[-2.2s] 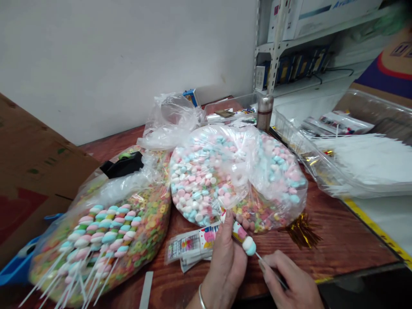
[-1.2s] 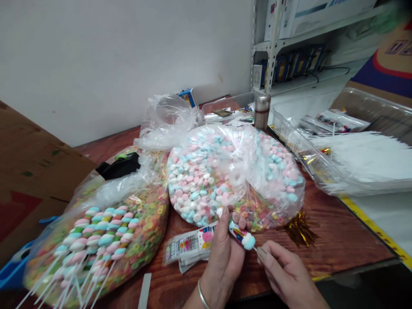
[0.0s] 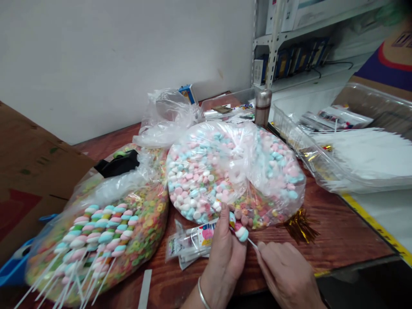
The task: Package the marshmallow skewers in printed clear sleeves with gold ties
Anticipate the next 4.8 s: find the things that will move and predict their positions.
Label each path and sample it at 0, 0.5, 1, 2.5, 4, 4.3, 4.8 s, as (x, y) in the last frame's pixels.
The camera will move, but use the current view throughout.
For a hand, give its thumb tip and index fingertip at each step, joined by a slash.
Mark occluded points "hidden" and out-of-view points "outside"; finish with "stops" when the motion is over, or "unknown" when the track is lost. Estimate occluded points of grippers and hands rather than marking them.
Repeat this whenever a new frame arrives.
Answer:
pastel marshmallow skewer: (234, 225) (234, 220) (225, 216) (251, 218) (254, 218) (252, 218) (255, 220)
printed clear sleeve: (230, 221) (232, 218) (223, 214) (249, 216) (253, 217) (251, 216) (253, 219)
left hand: (224, 204)/(231, 209) (229, 206)/(239, 219) (217, 193)/(219, 192) (265, 223)/(269, 223) (267, 234)/(266, 225) (274, 236)/(272, 235) (270, 241)/(271, 255)
right hand: (260, 253)/(256, 253) (250, 242)/(252, 264) (246, 246)/(245, 262) (267, 244)/(259, 234) (280, 244)/(272, 251) (275, 243)/(268, 250) (281, 242)/(274, 249)

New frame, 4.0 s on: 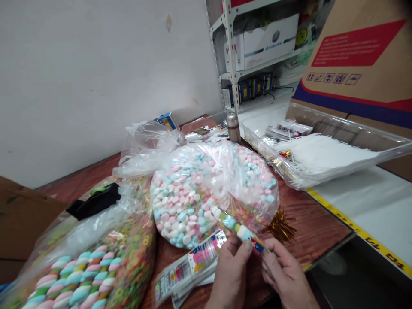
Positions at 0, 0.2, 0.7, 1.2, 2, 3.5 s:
pastel marshmallow skewer: (239, 230) (237, 230) (240, 232) (244, 242) hidden (263, 221)
printed clear sleeve: (238, 229) (236, 228) (238, 231) (242, 240) hidden (265, 219)
gold twist tie: hidden hidden hidden hidden (295, 214) (258, 232)
left hand: (249, 241)/(249, 233) (257, 243)/(257, 243) (254, 248)/(258, 263) (264, 271)/(260, 265) unknown
right hand: (264, 250)/(260, 260) (260, 250)/(257, 260) (264, 247)/(261, 257) (257, 264)/(256, 280) (298, 214)/(297, 219) (264, 239)/(260, 239)

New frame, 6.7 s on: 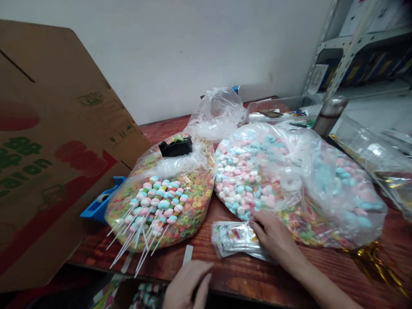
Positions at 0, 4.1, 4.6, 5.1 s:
printed clear sleeve: (237, 233) (285, 222) (290, 220) (302, 226)
left hand: (215, 271)/(222, 258) (276, 207)/(272, 207) (285, 203)/(280, 209) (293, 208)/(293, 215)

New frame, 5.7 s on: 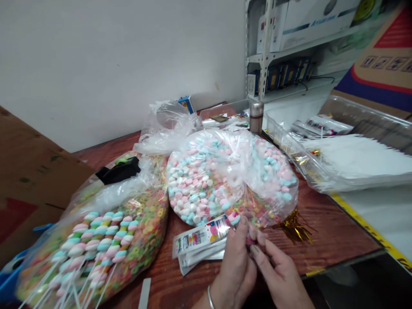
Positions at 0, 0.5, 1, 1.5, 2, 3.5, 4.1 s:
printed clear sleeve: (239, 225) (241, 226) (246, 211) (256, 213) (241, 206) (269, 203) (272, 207)
pastel marshmallow skewer: (241, 228) (243, 229) (248, 214) (257, 216) (242, 210) (268, 207) (270, 210)
gold twist tie: hidden hidden hidden hidden (308, 220) (265, 222) (264, 226)
left hand: (241, 215)/(249, 221) (238, 213)/(244, 215) (259, 230)/(268, 232) (267, 237)/(274, 245) (257, 224)/(256, 223) (264, 219)/(267, 223) (264, 226)/(272, 220)
right hand: (253, 250)/(250, 253) (258, 252)/(254, 259) (265, 236)/(262, 247) (272, 235)/(269, 252) (314, 228)/(308, 228) (271, 226)/(268, 231) (269, 228)/(265, 228)

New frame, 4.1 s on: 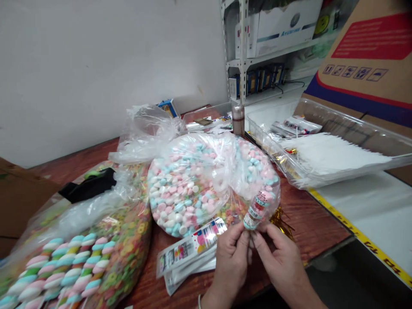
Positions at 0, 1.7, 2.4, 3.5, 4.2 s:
printed clear sleeve: (191, 245) (183, 246) hidden (201, 274) (198, 283)
left hand: (249, 231)/(257, 224) (212, 295)/(219, 289) outside (204, 270)/(207, 270) (191, 278)/(192, 284)
right hand: (255, 233)/(251, 234) (204, 231)/(200, 230) unknown

